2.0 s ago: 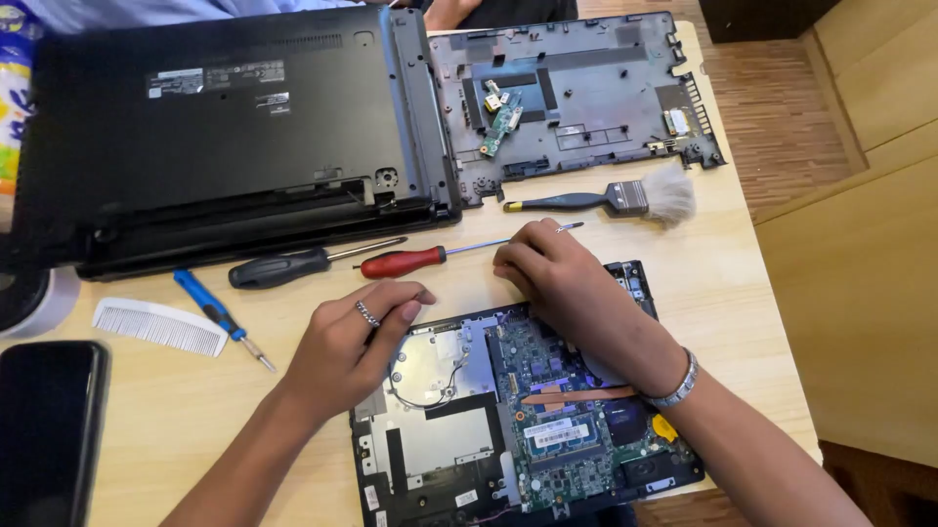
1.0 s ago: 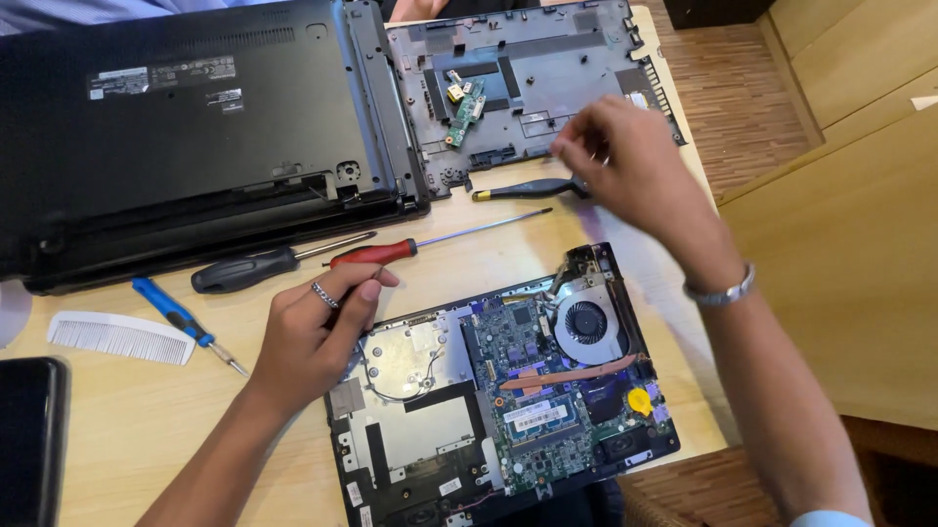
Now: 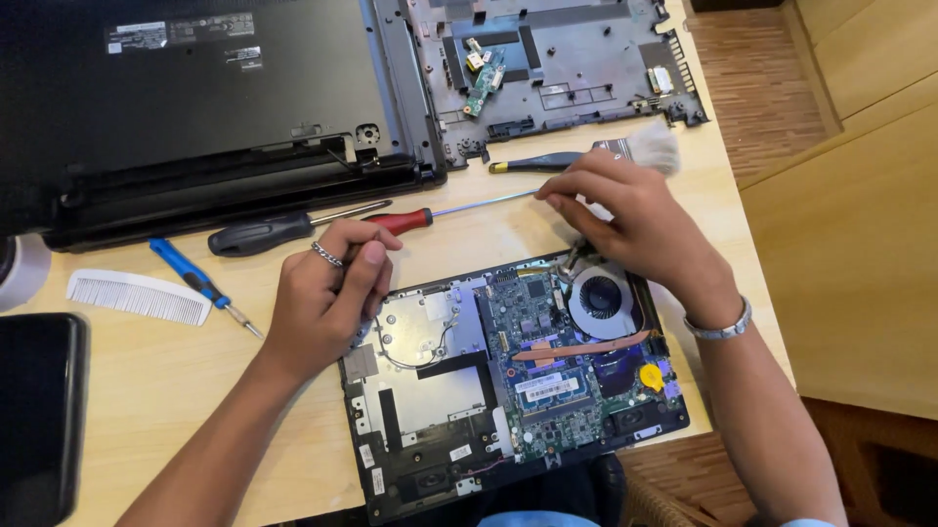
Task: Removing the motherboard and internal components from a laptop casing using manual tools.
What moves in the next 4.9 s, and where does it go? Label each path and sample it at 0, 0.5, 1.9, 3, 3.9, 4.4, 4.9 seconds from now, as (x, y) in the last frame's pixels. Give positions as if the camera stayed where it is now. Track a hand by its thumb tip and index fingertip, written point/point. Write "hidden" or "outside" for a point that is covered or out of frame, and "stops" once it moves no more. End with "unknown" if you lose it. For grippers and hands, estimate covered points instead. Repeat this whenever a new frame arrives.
left hand: (375, 248)/(401, 250) (483, 290)/(493, 284) (541, 374)/(538, 380) (547, 387)/(557, 389) (543, 380)/(563, 363) (549, 375)/(537, 388) (546, 379)/(529, 393)
right hand: (549, 194)/(538, 193) (511, 271)/(508, 273) (535, 381)/(527, 373) (538, 360)/(537, 384) (528, 358)/(523, 378) (526, 368)/(525, 383) (526, 368)/(517, 393)

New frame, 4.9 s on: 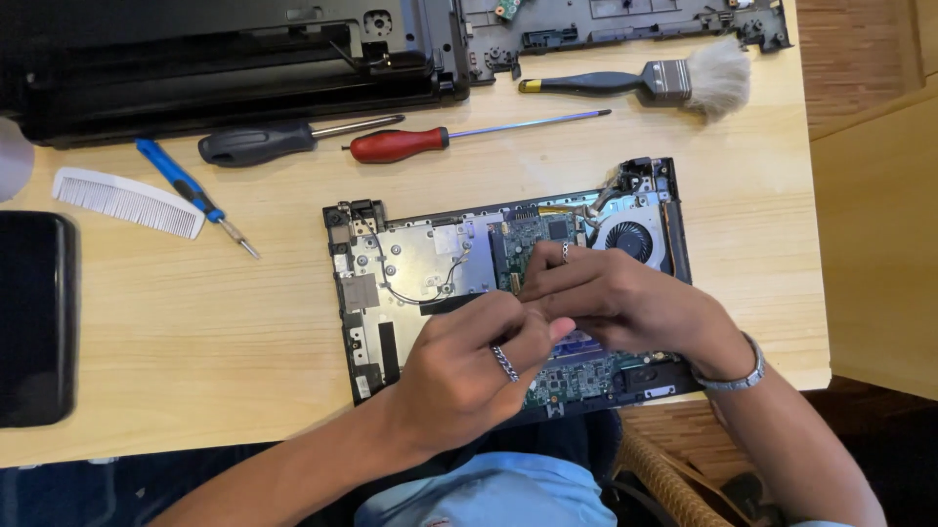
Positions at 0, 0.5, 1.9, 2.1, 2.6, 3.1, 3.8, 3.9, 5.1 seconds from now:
left hand: (563, 327)/(543, 340) (555, 344)/(568, 327) (548, 326)/(584, 303) (564, 338)/(562, 326) (565, 329)/(549, 310) (565, 337)/(554, 308) (527, 274)/(520, 274) (530, 280)/(521, 280) (558, 324)/(526, 312)
right hand: (542, 313)/(528, 339) (552, 319)/(543, 335) (562, 295)/(552, 311) (552, 316)/(536, 328) (552, 319)/(553, 322) (553, 313)/(553, 314) (543, 306)/(527, 297) (545, 305)/(532, 301) (555, 317)/(534, 303)

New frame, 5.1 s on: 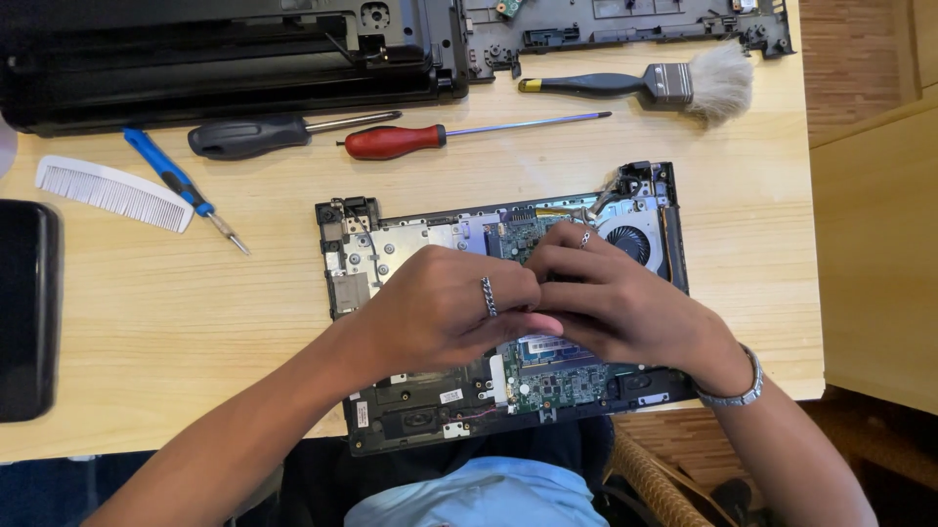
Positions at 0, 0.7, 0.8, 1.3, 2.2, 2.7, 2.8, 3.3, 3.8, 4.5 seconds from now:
small precision screwdriver with red tip: hidden hidden hidden (513, 282) (453, 234) (442, 207) (442, 206) (451, 220) stops
left hand: (547, 330)/(516, 317) (549, 325)/(526, 310) (543, 313)/(515, 304) (533, 298)/(516, 295) (465, 202)/(451, 222) (453, 174)/(443, 203) (454, 173)/(444, 203) (464, 182)/(451, 210) (468, 187)/(453, 213) (470, 188)/(452, 215)
right hand: (545, 323)/(525, 308) (550, 299)/(537, 320) (542, 298)/(528, 309) (527, 317)/(527, 312) (553, 255)/(557, 252) outside outside outside outside outside

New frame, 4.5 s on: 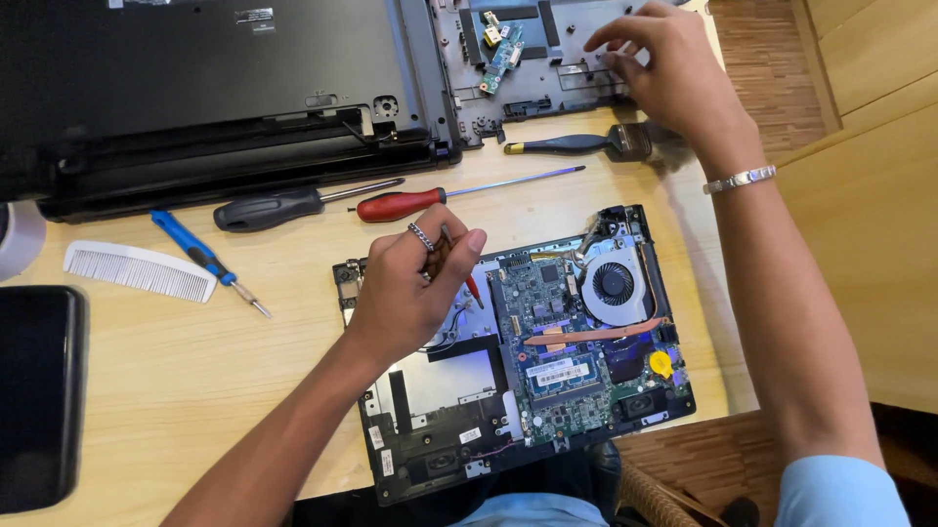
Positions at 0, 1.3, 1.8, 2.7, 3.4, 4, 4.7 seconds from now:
small precision screwdriver with red tip: (465, 272) (467, 271) (500, 322) (568, 428) hidden hidden hidden
left hand: (479, 241)/(463, 265) (481, 240)/(464, 264) (539, 335)/(535, 341) (577, 420)/(578, 417) (583, 470)/(566, 456) (591, 478)/(566, 464) (574, 463)/(568, 453)
right hand: (612, 61)/(590, 50) (626, 59)/(614, 49) (587, 339)/(564, 315) (583, 428)/(581, 393) (585, 426)/(578, 394) (572, 463)/(562, 434) (560, 469)/(546, 448)

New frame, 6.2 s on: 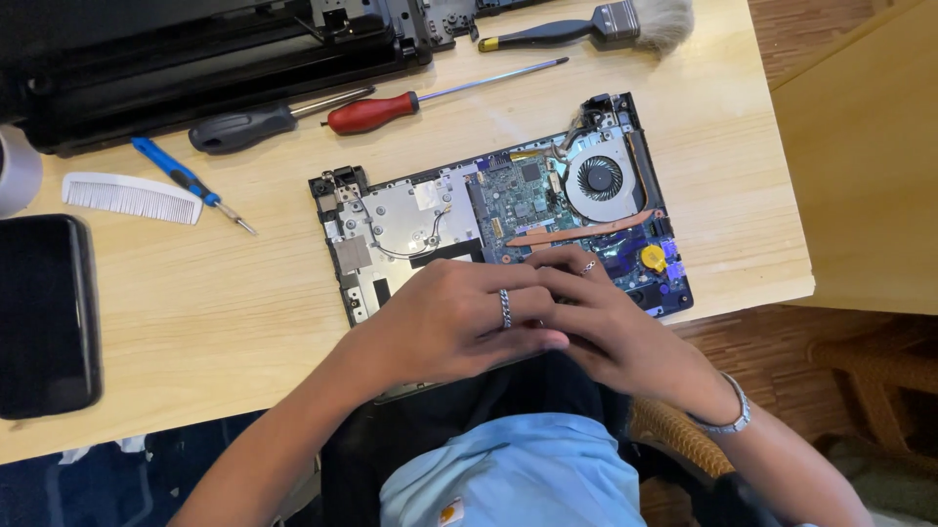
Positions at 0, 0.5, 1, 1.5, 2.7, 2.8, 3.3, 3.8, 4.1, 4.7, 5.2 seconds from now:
small precision screwdriver with red tip: hidden (496, 269) (453, 226) (439, 200) (461, 202) (474, 203) (458, 159) (456, 166) (455, 160) (488, 161) (565, 124)
left hand: (555, 341)/(540, 328) (512, 248)/(499, 251) (462, 192)/(447, 206) (446, 168)/(434, 187) (457, 182)/(458, 192) (468, 193)/(467, 198) (432, 158)/(450, 161) (433, 154)/(455, 166) (432, 149)/(451, 163) (461, 149)/(481, 161) (564, 101)/(562, 125)
right hand: (540, 334)/(513, 320) (516, 338)/(527, 318) (513, 326)/(521, 313) outside (632, 168)/(616, 150) (651, 229)/(636, 206) (612, 289)/(612, 282) (590, 194)/(551, 153) (570, 175)/(553, 155) (604, 177)/(574, 159) (585, 174)/(582, 160)

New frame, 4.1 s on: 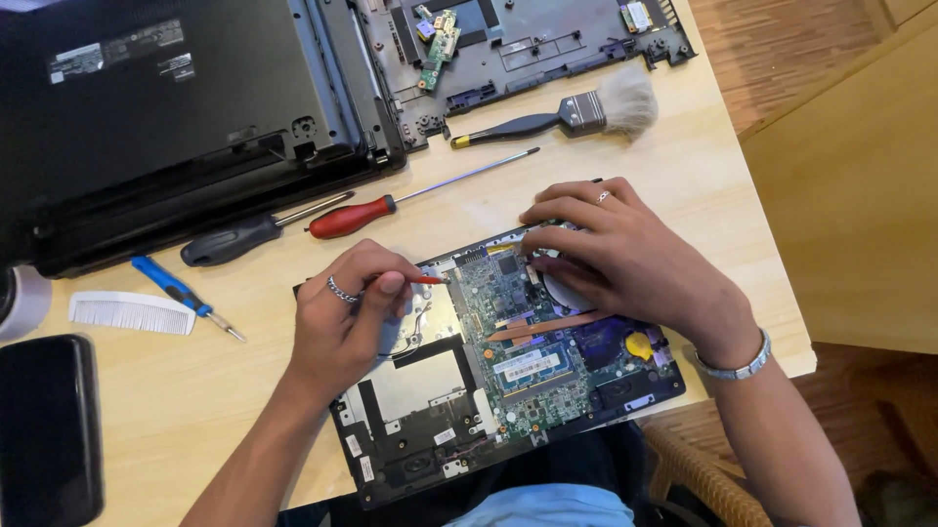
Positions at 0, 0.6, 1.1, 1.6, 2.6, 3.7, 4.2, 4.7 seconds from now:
small precision screwdriver with red tip: (418, 280) (448, 281) (522, 241) (532, 243) hidden hidden (506, 238) (506, 237)
left hand: (393, 276)/(416, 279) (419, 276)/(443, 278) (516, 224)/(522, 237) (536, 239)/(522, 242) (541, 234)/(541, 228) (535, 245)/(546, 220) (512, 216)/(489, 226) (507, 215)/(483, 223)
right hand: (541, 271)/(523, 253) (579, 265)/(545, 253) (557, 268)/(554, 254) (550, 269)/(551, 255) (530, 241)/(528, 249) (539, 240)/(542, 251) (518, 250)/(527, 245) (522, 247)/(537, 242)

